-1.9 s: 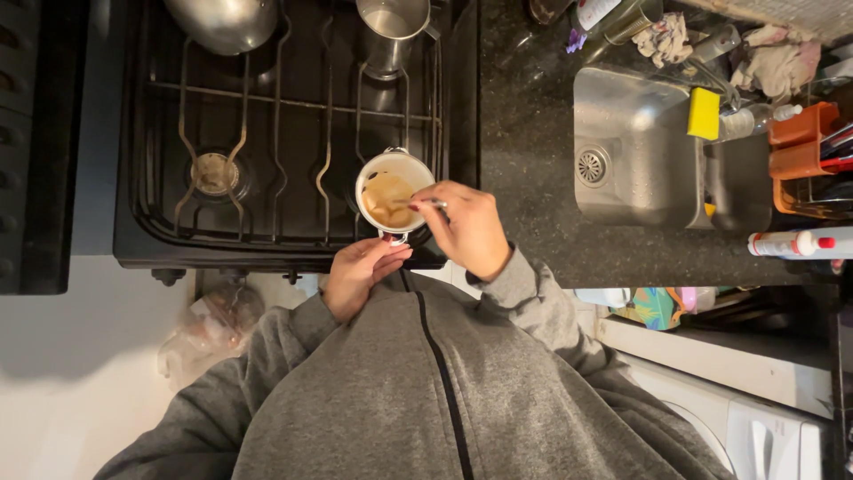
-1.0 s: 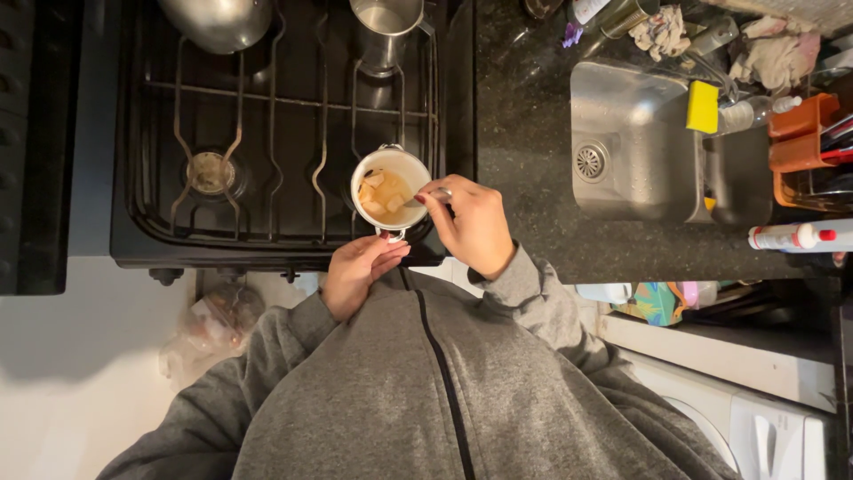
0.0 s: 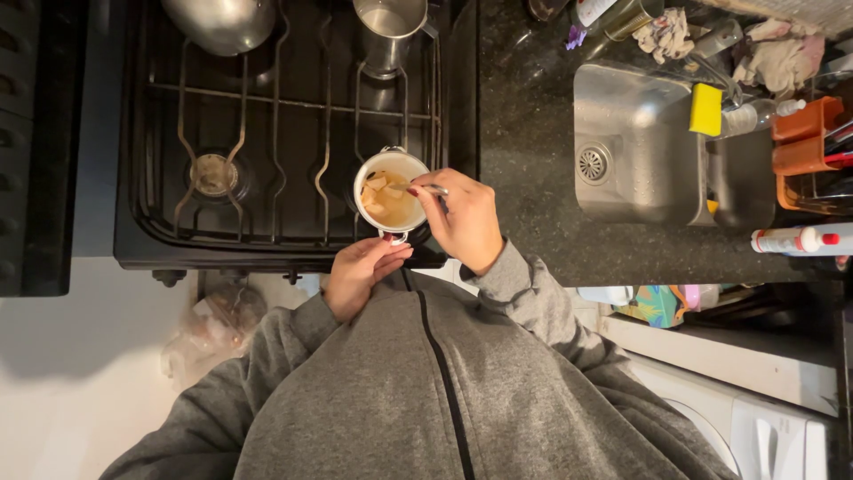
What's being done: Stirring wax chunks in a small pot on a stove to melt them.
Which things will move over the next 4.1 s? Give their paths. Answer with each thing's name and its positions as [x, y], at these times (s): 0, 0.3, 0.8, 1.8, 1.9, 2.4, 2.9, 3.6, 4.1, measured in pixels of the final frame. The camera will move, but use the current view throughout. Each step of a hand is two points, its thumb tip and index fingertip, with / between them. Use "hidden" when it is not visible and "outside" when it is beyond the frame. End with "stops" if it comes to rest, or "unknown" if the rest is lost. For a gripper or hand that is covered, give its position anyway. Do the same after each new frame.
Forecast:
metal stirring knife: [421, 189] [409, 184] [412, 184] [407, 204] [404, 203] [404, 202] [409, 203] [422, 208] [422, 204]
right hand: [415, 187]/[417, 186] [404, 184]/[403, 180] [409, 183]/[409, 180] [407, 203]/[407, 200] [403, 204]/[405, 200] [402, 203]/[404, 199] [400, 201]/[404, 196] [421, 205]/[423, 205] [422, 202]/[424, 198]

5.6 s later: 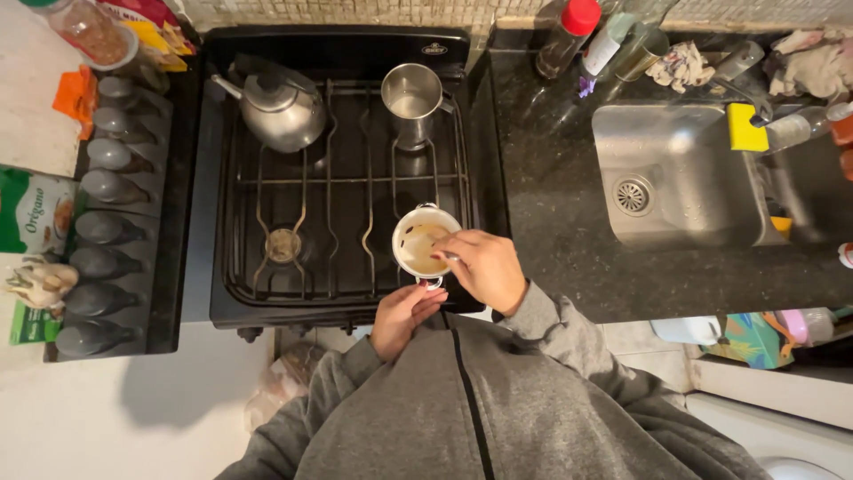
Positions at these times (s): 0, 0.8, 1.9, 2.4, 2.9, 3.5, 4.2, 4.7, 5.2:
metal stirring knife: [440, 253] [444, 254] [472, 234] [469, 245] [470, 258] [464, 248] [461, 243] [456, 251] [469, 238]
left hand: [419, 286]/[431, 286] [417, 286]/[428, 287] [409, 285]/[416, 287] [406, 285]/[413, 283] stops
right hand: [440, 258]/[438, 249] [445, 254]/[445, 250] [479, 236]/[478, 232] [475, 244]/[474, 242] [469, 261]/[469, 258] [459, 248]/[459, 246] [460, 245]/[458, 244] [464, 249]/[461, 250] [470, 240]/[466, 237]

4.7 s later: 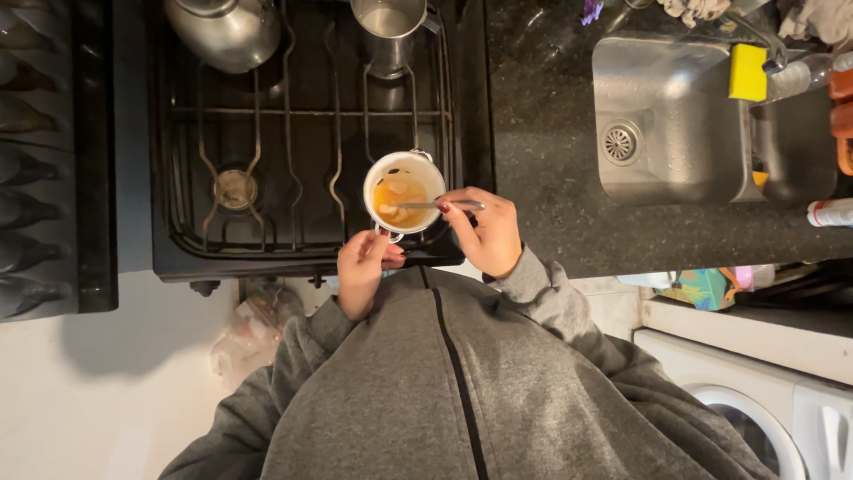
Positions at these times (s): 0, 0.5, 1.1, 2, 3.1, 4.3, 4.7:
metal stirring knife: [437, 205] [452, 191] [450, 195] [458, 195] [458, 204] [456, 230] [458, 217]
left hand: [384, 234]/[391, 240] [378, 236]/[390, 241] [395, 194]/[409, 164] [389, 218]/[372, 203] [391, 240]/[393, 234] [392, 246]/[392, 243] [393, 248]/[393, 245]
right hand: [446, 204]/[443, 205] [453, 193]/[449, 190] [455, 194]/[452, 190] [461, 199]/[457, 194] [459, 205]/[460, 205] [467, 233]/[460, 230] [468, 234]/[463, 224]

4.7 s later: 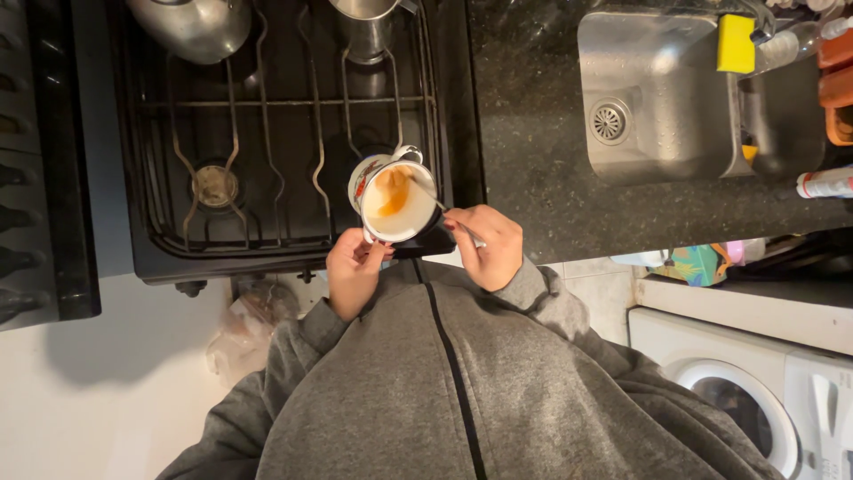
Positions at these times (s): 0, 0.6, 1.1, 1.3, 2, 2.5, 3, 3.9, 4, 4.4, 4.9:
metal stirring knife: [444, 208] [431, 235] [452, 217] [444, 226] [443, 232] [436, 236] [438, 234] [453, 225] [448, 227] [428, 212] [436, 229]
right hand: [456, 225]/[450, 215] [440, 240]/[438, 234] [462, 223]/[461, 219] [456, 235]/[452, 229] [449, 241]/[445, 233] [439, 243]/[434, 234] [442, 245]/[439, 236] [458, 231]/[455, 223] [456, 235]/[452, 228] [440, 233]/[433, 222] [441, 235]/[438, 229]

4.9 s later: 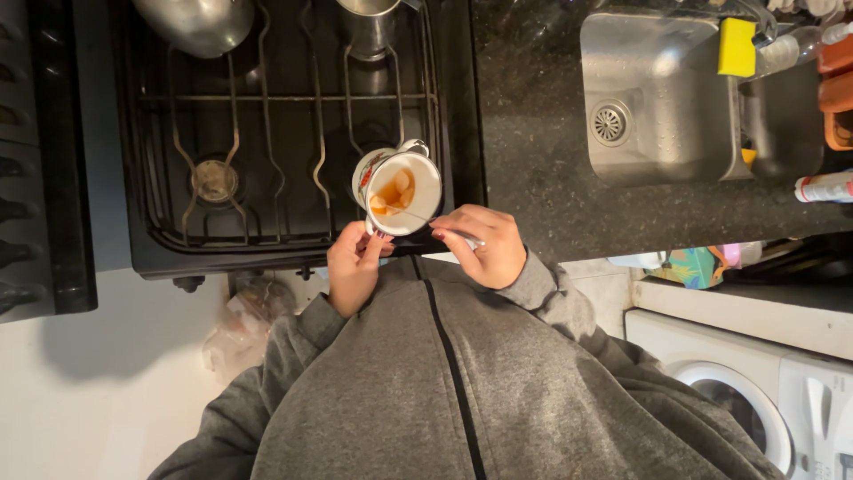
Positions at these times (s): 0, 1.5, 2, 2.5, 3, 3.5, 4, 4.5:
metal stirring knife: [437, 227] [436, 220] [445, 208] [441, 211] [431, 218] [425, 223] [437, 214] [439, 213]
right hand: [442, 232]/[439, 226] [434, 221]/[429, 213] [443, 214]/[438, 209] [438, 215]/[434, 209] [433, 219]/[430, 213] [430, 225]/[426, 217] [435, 219]/[429, 212] [437, 218]/[431, 210]

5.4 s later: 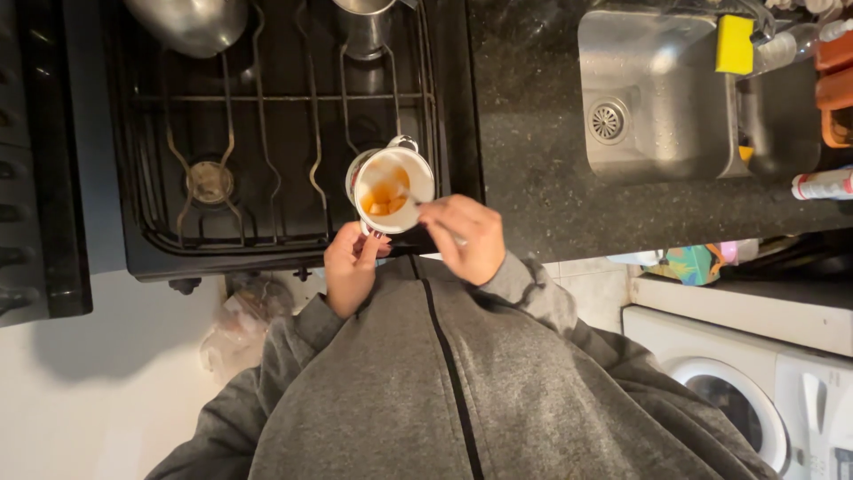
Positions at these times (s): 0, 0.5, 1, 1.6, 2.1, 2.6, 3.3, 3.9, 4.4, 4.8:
small white enamel pot: [392, 189] [392, 190] [393, 190] [392, 189] [392, 189] [391, 188] [392, 190] [391, 191] [401, 197] [405, 222]
metal stirring knife: [429, 212] [432, 207] [434, 211] [430, 213] [431, 208] [434, 210] [421, 221] [429, 208] [429, 222] [436, 235]
left hand: [376, 234]/[379, 232] [377, 236]/[378, 232] [377, 234]/[378, 231] [377, 234]/[379, 232] [375, 234]/[378, 230] [376, 232]/[378, 230] [376, 232]/[378, 230] [376, 234]/[378, 230] [388, 240]/[390, 238] [392, 263]/[395, 262]
right hand: [429, 219]/[424, 212] [434, 220]/[429, 215] [433, 221]/[427, 215] [430, 222]/[424, 213] [433, 221]/[426, 216] [433, 222]/[426, 215] [429, 229]/[422, 222] [429, 222]/[424, 214] [440, 231]/[433, 219] [440, 246]/[434, 237]

